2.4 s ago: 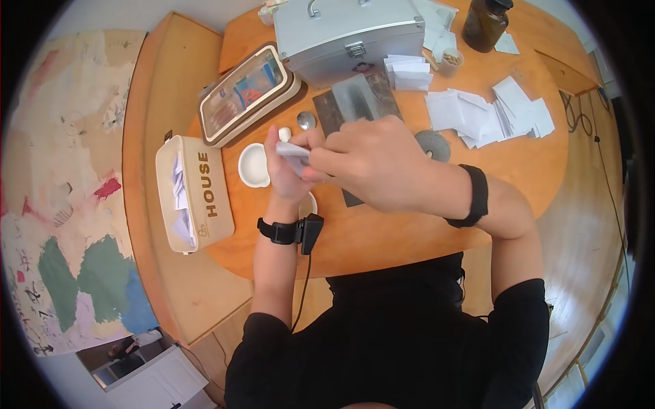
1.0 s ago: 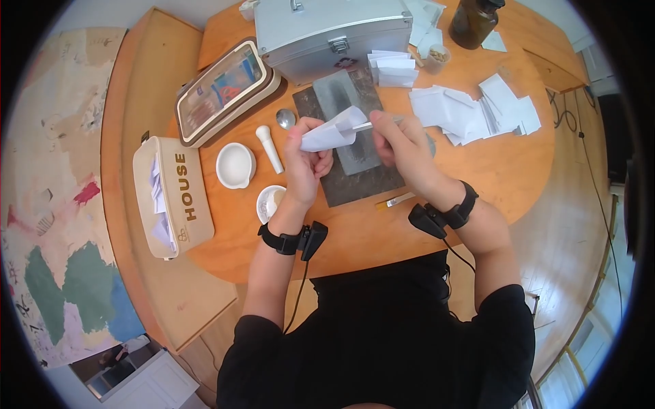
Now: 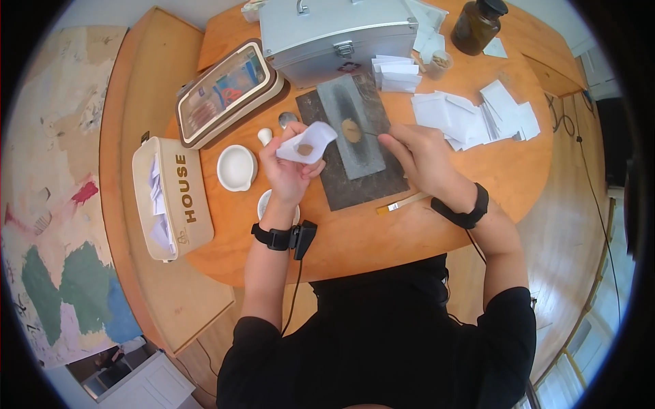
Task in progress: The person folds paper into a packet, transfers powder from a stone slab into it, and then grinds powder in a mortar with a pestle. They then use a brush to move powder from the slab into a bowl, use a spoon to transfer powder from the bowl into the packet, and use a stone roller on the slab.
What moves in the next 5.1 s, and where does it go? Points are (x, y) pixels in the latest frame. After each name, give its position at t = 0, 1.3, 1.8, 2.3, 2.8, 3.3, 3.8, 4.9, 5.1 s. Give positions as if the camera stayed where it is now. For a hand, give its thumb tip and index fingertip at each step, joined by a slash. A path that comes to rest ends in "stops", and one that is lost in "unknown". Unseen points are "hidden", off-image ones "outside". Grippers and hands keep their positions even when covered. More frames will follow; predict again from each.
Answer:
white paper packet: (308, 143) (317, 127) (294, 142) (317, 158) (331, 144) (302, 129) (291, 148) (301, 126) (292, 127)
slim metal spatula spoon: (370, 134) (369, 123) (376, 131) (355, 167) (362, 141) (381, 119) (383, 133) (371, 120) (382, 112)
left hand: (272, 132)/(304, 136) (279, 121)/(320, 124) (263, 128)/(297, 136) (278, 135)/(313, 149) (288, 130)/(322, 142) (267, 123)/(297, 130) (256, 126)/(289, 136) (264, 121)/(298, 129) (257, 123)/(294, 127)
right hand: (382, 137)/(399, 146) (393, 111)/(398, 147) (392, 136)/(406, 147) (363, 179)/(385, 178) (373, 130)/(377, 165) (405, 108)/(409, 143) (390, 145)/(409, 152) (400, 107)/(405, 142) (405, 101)/(410, 133)

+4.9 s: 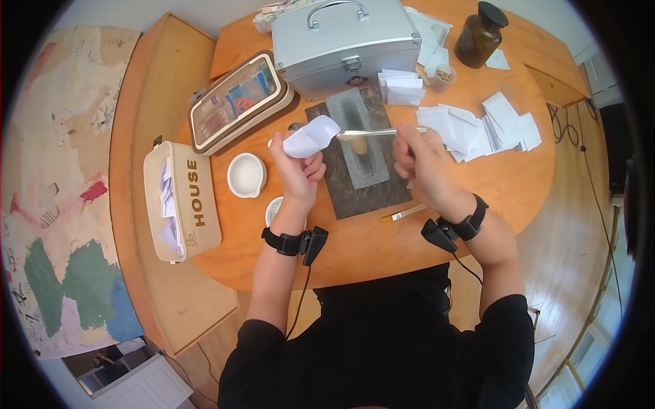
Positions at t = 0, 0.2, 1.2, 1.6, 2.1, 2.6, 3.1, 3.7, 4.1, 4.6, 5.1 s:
white paper packet: (310, 137) (302, 138) (322, 162) (336, 143) (310, 136) (302, 165) (286, 173) (278, 179) (281, 178) stops
slim metal spatula spoon: (376, 132) (387, 125) (376, 137) (372, 142) (381, 140) (383, 147) (459, 69) (452, 67) stops
left hand: (276, 131)/(307, 140) (268, 133)/(303, 138) (276, 140)/(308, 150) (289, 127)/(319, 140) (276, 127)/(312, 135) (267, 137)/(298, 151) (257, 147)/(283, 162) (250, 155)/(275, 169) stops
right hand: (403, 120)/(408, 153) (408, 114)/(412, 145) (350, 167)/(369, 174) (389, 130)/(396, 164) (396, 145)/(412, 157) (394, 154)/(409, 161) (472, 66)/(475, 76) (455, 60)/(463, 65) stops

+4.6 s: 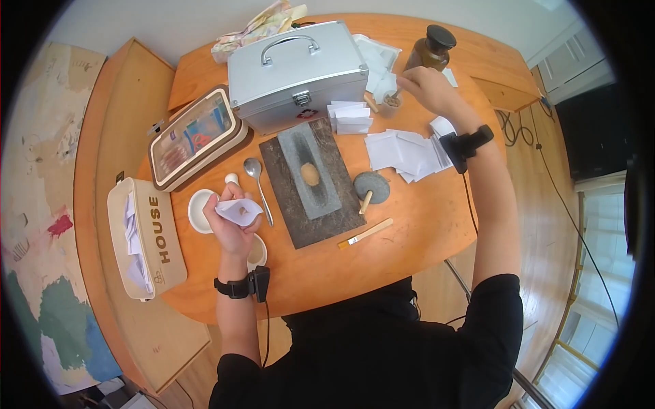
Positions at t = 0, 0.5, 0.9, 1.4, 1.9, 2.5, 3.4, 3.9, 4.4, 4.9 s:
white paper packet: (239, 212) (239, 210) (238, 209) (238, 216) (240, 220) (272, 207) (297, 161) (295, 156) (293, 158) (252, 182)
small wooden-handled brush: (366, 233) (366, 233) (366, 233) (366, 233) (376, 232) (313, 214) (336, 175) (342, 191) (338, 196) (323, 195)
right hand: (400, 81)/(407, 86) (402, 82)/(408, 87) (399, 93)/(413, 98) (397, 222)/(400, 212) (392, 240)/(397, 234) (328, 217)/(334, 215) (359, 179)/(364, 183) (368, 196)/(374, 200) (367, 200)/(373, 202) (359, 199)/(363, 199)

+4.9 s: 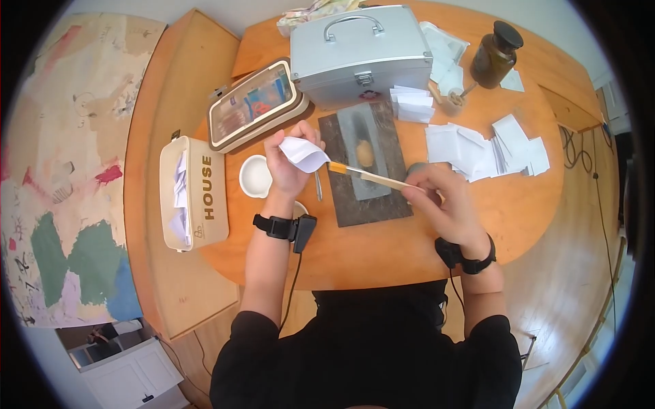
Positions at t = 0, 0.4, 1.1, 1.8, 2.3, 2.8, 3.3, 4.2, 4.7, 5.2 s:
white paper packet: (304, 154) (341, 154) (336, 140) (349, 159) (357, 155) (306, 154) (338, 157) (300, 149) (315, 148) (363, 151)
small wooden-handled brush: (372, 178) (376, 168) (379, 161) (386, 171) (380, 169) (391, 183) (373, 170) (384, 177) (368, 174) (398, 166)
left hand: (277, 128)/(310, 143) (315, 138)/(332, 143) (319, 129)/(332, 134) (327, 136)/(342, 147) (347, 145)/(346, 144) (277, 128)/(310, 138) (309, 128)/(332, 145) (273, 116)/(308, 139) (288, 118)/(320, 136) (360, 146)/(355, 140)
right hand: (407, 189)/(412, 189) (374, 170)/(383, 172) (397, 171)/(402, 177) (388, 175)/(394, 176) (387, 171)/(393, 176) (411, 197)/(417, 200) (374, 176)/(381, 175) (406, 189)/(412, 196) (397, 191)/(403, 193) (391, 167)/(397, 171)

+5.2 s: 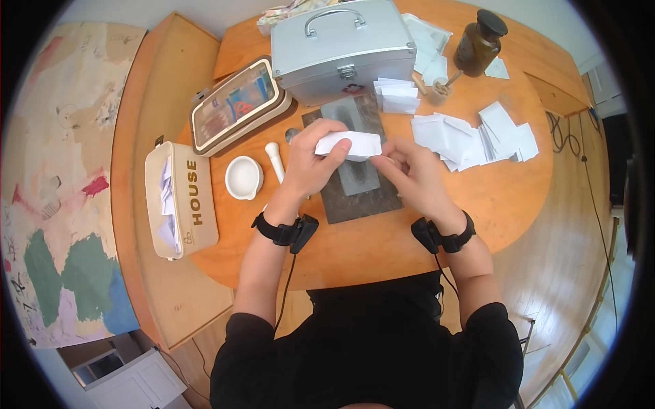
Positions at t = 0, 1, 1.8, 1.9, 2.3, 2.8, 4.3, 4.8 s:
white paper packet: (350, 145) (291, 145) (345, 146) (339, 144) (296, 139) (333, 157) (296, 148) (343, 157)
small wooden-handled brush: (386, 158) (375, 171) (366, 160) (368, 159) (375, 172) (366, 171) (352, 174) (381, 177)
left hand: (346, 140)/(340, 134) (257, 124)/(301, 133) (344, 140)/(338, 138) (331, 135)/(327, 134) (264, 123)/(297, 132) (311, 139)/(331, 148) (268, 123)/(304, 138) (339, 151)/(334, 145)
right hand: (379, 160)/(385, 164) (405, 180)/(409, 184) (372, 163)/(378, 167) (379, 164)/(384, 169) (402, 183)/(406, 187) (375, 176)/(382, 178) (386, 188)/(391, 187) (374, 174)/(383, 179)

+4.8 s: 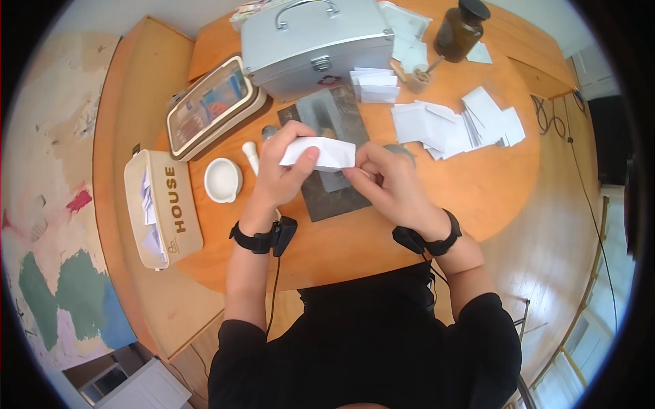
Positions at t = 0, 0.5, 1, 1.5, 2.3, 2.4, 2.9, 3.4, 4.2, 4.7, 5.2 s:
white paper packet: (320, 153) (231, 179) (228, 207) (264, 221) (275, 208) (277, 214) (293, 232) (302, 234) (468, 109) (463, 109) (453, 116)
small wooden-handled brush: (362, 172) (363, 180) (357, 229) stops
left hand: (315, 148)/(311, 142) (206, 164)/(243, 166) (199, 186)/(241, 192) (229, 197)/(286, 202) (285, 208)/(294, 194) (281, 205)/(292, 194) (289, 218)/(299, 218) (303, 218)/(303, 219) (231, 216)/(241, 233) (234, 217)/(235, 220) (239, 225)/(238, 222)
right hand: (354, 170)/(364, 174) (384, 194)/(387, 194) (371, 233)/(377, 229) (326, 245)/(317, 210) (302, 218)/(306, 218) (304, 224)/(307, 222) (319, 213)/(308, 210) (312, 217)/(310, 208) (457, 109)/(464, 115) (464, 116)/(466, 128) (438, 155)/(439, 170)

